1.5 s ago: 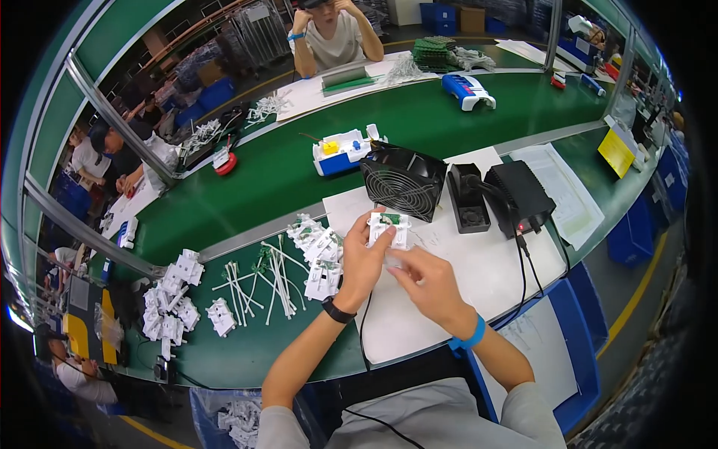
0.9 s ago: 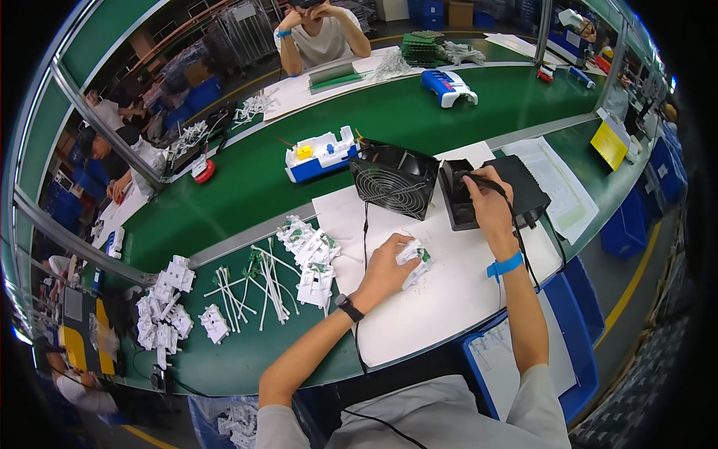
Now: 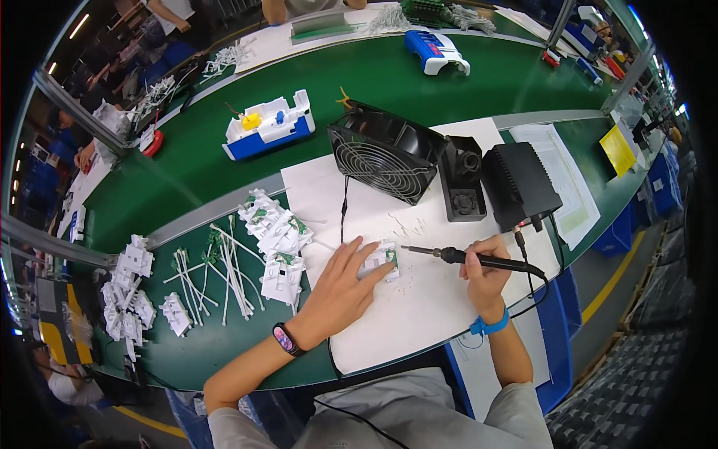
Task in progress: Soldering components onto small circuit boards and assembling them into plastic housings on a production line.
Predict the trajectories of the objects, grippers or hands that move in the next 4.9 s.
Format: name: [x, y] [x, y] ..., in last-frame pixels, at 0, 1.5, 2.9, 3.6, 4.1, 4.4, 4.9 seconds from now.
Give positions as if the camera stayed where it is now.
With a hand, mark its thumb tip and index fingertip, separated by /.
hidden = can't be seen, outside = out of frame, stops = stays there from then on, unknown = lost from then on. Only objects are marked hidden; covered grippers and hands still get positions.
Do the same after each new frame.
black soldering iron: [460, 256] [445, 261] [454, 269] [472, 250] [451, 255] [446, 257] [447, 260]
white plastic housing: [380, 262] [379, 260] [379, 256] [389, 247] [395, 254] stops
left hand: [367, 288]/[388, 264] [368, 286]/[389, 257] [360, 280]/[386, 257] [386, 277]/[389, 247] [397, 285]/[392, 256] stops
right hand: [465, 251]/[472, 251] [456, 265]/[463, 262] [454, 271]/[462, 270] [485, 248]/[488, 252] [455, 256]/[462, 252] [446, 260]/[456, 255] [449, 259]/[459, 257]

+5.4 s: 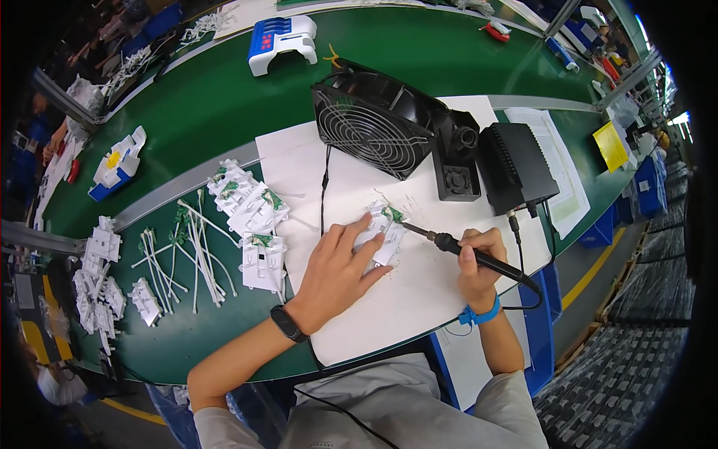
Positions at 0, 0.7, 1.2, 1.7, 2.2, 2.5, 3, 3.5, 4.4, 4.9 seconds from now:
black soldering iron: [455, 246] [475, 249] [495, 148] [477, 147] stops
white plastic housing: [383, 233] [385, 232] [389, 232] [392, 236] [277, 271] [267, 301] stops
white plastic housing: [145, 302] [145, 302] [145, 302] [145, 302] [145, 302] [145, 302] [150, 292] [147, 289] [118, 293] [106, 306]
small green circuit board with white wire: hidden hidden hidden hidden hidden hidden hidden [153, 237] [100, 213] [90, 290]
left hand: [381, 268]/[378, 237] [382, 268]/[379, 237] [386, 267]/[381, 236] [387, 274]/[382, 243] [288, 303]/[264, 278] [222, 303]/[193, 285] [155, 287]/[129, 293] [157, 290]/[130, 286] [127, 288]/[98, 285] [122, 303]/[83, 288]
right hand: [460, 242]/[467, 243] [487, 244]/[490, 247] [488, 140]/[491, 142] [463, 180]/[479, 160] [367, 266]/[360, 253] [234, 321]/[221, 303] [172, 292]/[162, 269] [159, 235]/[158, 230] [105, 220]/[115, 215] [101, 294]/[95, 284]

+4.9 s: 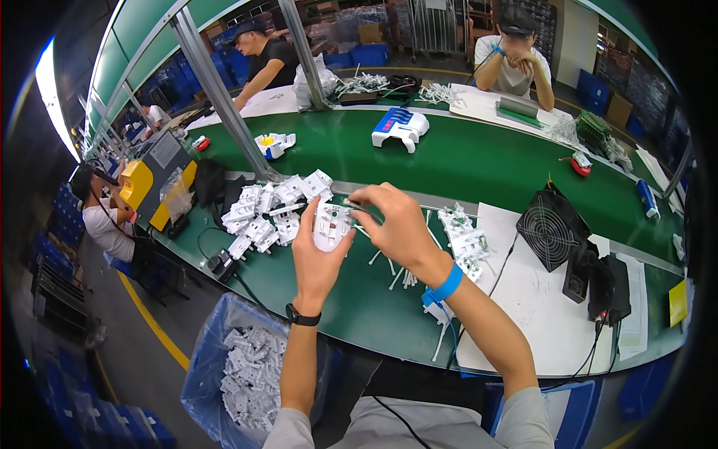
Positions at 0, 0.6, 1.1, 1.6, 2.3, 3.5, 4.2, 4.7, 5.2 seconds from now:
black soldering iron: [593, 267] [593, 267] [593, 267] [593, 267] [594, 273] [597, 276] [558, 304] stops
white plastic housing: [332, 223] [346, 235] [378, 250] [469, 253] [520, 297] [517, 289] [510, 297] stops
small green circuit board with white wire: [348, 202] [352, 220] [375, 230] [476, 238] [526, 296] [524, 286] [517, 298] stops
left hand: [351, 232]/[320, 197] [365, 244]/[340, 204] [381, 236]/[380, 224] [478, 241]/[475, 228] [523, 299]/[527, 281] [519, 300]/[523, 272] [502, 312]/[516, 290] stops
right hand: [356, 212]/[359, 203] [365, 227]/[366, 221] [394, 233]/[397, 228] [495, 281]/[498, 272] [590, 267]/[592, 266] [596, 264]/[598, 274] [563, 296]/[568, 306] [557, 300]/[564, 306] [562, 302]/[567, 310]

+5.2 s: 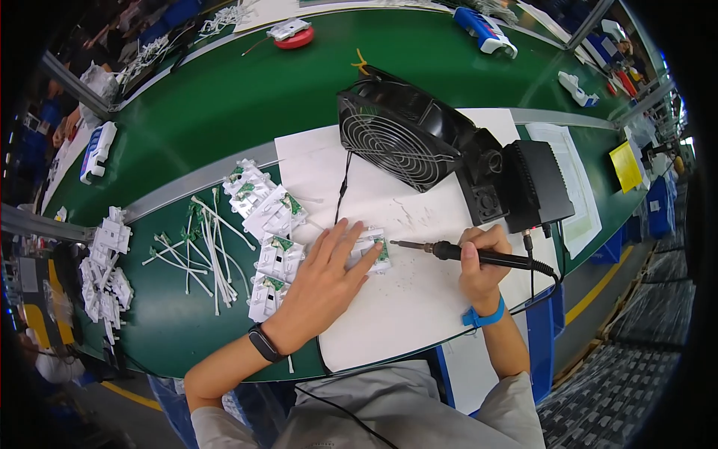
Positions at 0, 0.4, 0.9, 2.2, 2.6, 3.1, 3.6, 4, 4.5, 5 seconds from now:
black soldering iron: [452, 251] [446, 248] [450, 257] [469, 245] [439, 255] [428, 260] [430, 257] [452, 257] [447, 261] [515, 246]
small green circuit board with white wire: [383, 250] [379, 250] [377, 249] [387, 227] stops
left hand: [361, 277]/[378, 246] [357, 277]/[376, 245] [349, 274]/[373, 245] [368, 269]/[378, 231] [378, 286]/[376, 252] stops
right hand: [457, 241]/[469, 246] [442, 242]/[457, 246] [449, 248]/[464, 252] [478, 238]/[486, 243] [442, 249]/[460, 252] [430, 256]/[449, 260] [433, 254]/[452, 257] [463, 247]/[475, 256] [453, 255]/[469, 261] [534, 239]/[531, 251]

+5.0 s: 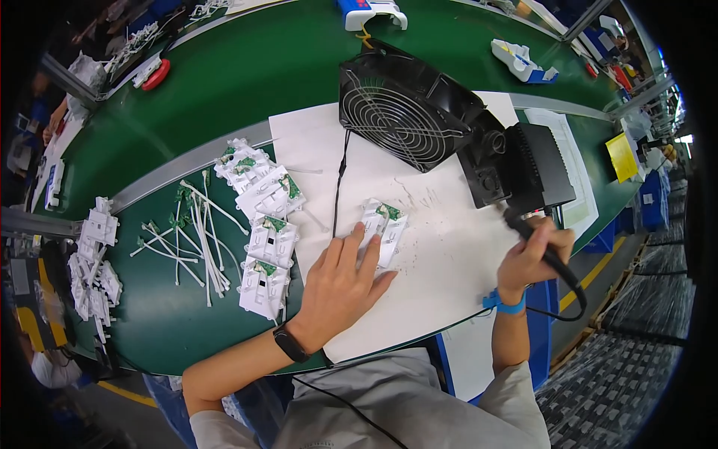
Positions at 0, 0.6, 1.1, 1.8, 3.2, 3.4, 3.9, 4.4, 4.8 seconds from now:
black soldering iron: [523, 228] [520, 151] [506, 160] stops
white plastic housing: [265, 288] [265, 288] [265, 288] [265, 288] [270, 256] [278, 247] [230, 260] [209, 259] [213, 257]
white plastic housing: [383, 231] [386, 230] [388, 242] [265, 317] [272, 275] [281, 266] [230, 278] [210, 274] [215, 270]
small green circuit board with white wire: [389, 212] [392, 211] [398, 227] [261, 295] [266, 262] [275, 258] hidden hidden hidden
bunch of white housings with circuit boards: [273, 214] [273, 214] [273, 214] [273, 214] [280, 223] [288, 219] [246, 227] [216, 238] [220, 234]
left hand: [383, 272]/[375, 237] [390, 264]/[376, 238] [382, 275]/[376, 238] [287, 326]/[235, 294] [292, 278]/[235, 243] [294, 269]/[245, 235] [256, 272]/[209, 244] [236, 268]/[196, 241] [237, 261]/[196, 235]
right hand: [542, 221]/[537, 234] [501, 137]/[503, 140] [494, 176]/[499, 159] [381, 259]/[374, 244] [315, 225]/[289, 182] [323, 231]/[304, 184] [286, 229]/[253, 174] [284, 229]/[253, 186] [297, 234]/[291, 150]

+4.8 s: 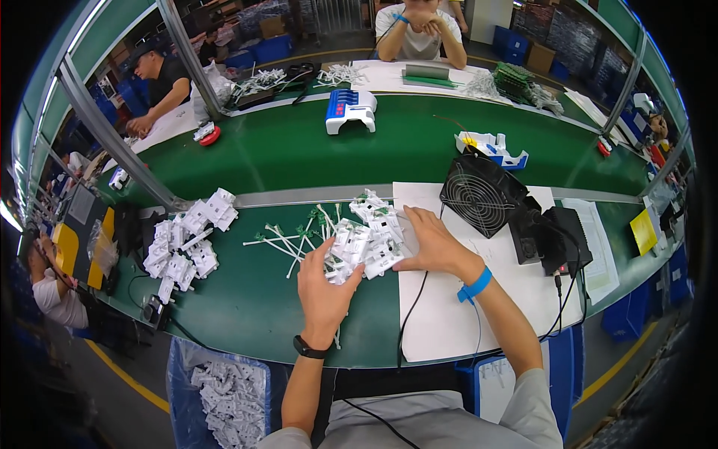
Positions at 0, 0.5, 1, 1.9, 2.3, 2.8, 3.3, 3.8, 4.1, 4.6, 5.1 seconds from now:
white plastic housing: [342, 259] [349, 252] [327, 254] [514, 358] [533, 361] [539, 353] [536, 350] [536, 354] [542, 365] [531, 367] [523, 376]
white plastic housing: [337, 271] [341, 264] [315, 266] [485, 371] [513, 364] [520, 355] [516, 352] [517, 357] [525, 366] [514, 369] [506, 376]
bunch of white housings with circuit boards: [349, 247] [356, 239] [333, 236] [512, 328] [532, 352] [536, 353] [536, 352] [537, 355] [544, 365] [534, 366] [526, 372]
white plastic housing: [371, 210] [377, 214] [385, 194] [594, 407] [550, 382] [537, 358] [537, 355] [534, 353] [536, 347] [542, 354] [530, 401]
left hand: [357, 268]/[331, 242] [365, 261]/[337, 236] [350, 260]/[317, 223] [515, 380]/[495, 293] [526, 376]/[535, 325] [528, 374]/[537, 328] [525, 374]/[534, 333] [525, 378]/[536, 338] [532, 386]/[545, 350] [522, 387]/[533, 353] [515, 391]/[527, 357]
right hand: [397, 266]/[405, 208] [405, 244]/[408, 225] [412, 188]/[410, 193] [601, 407]/[598, 407] [553, 385]/[549, 385] [540, 369]/[543, 366] [527, 361]/[540, 350] [528, 350]/[538, 346] [529, 343]/[537, 341] [535, 352]/[544, 348] [518, 398]/[532, 401]

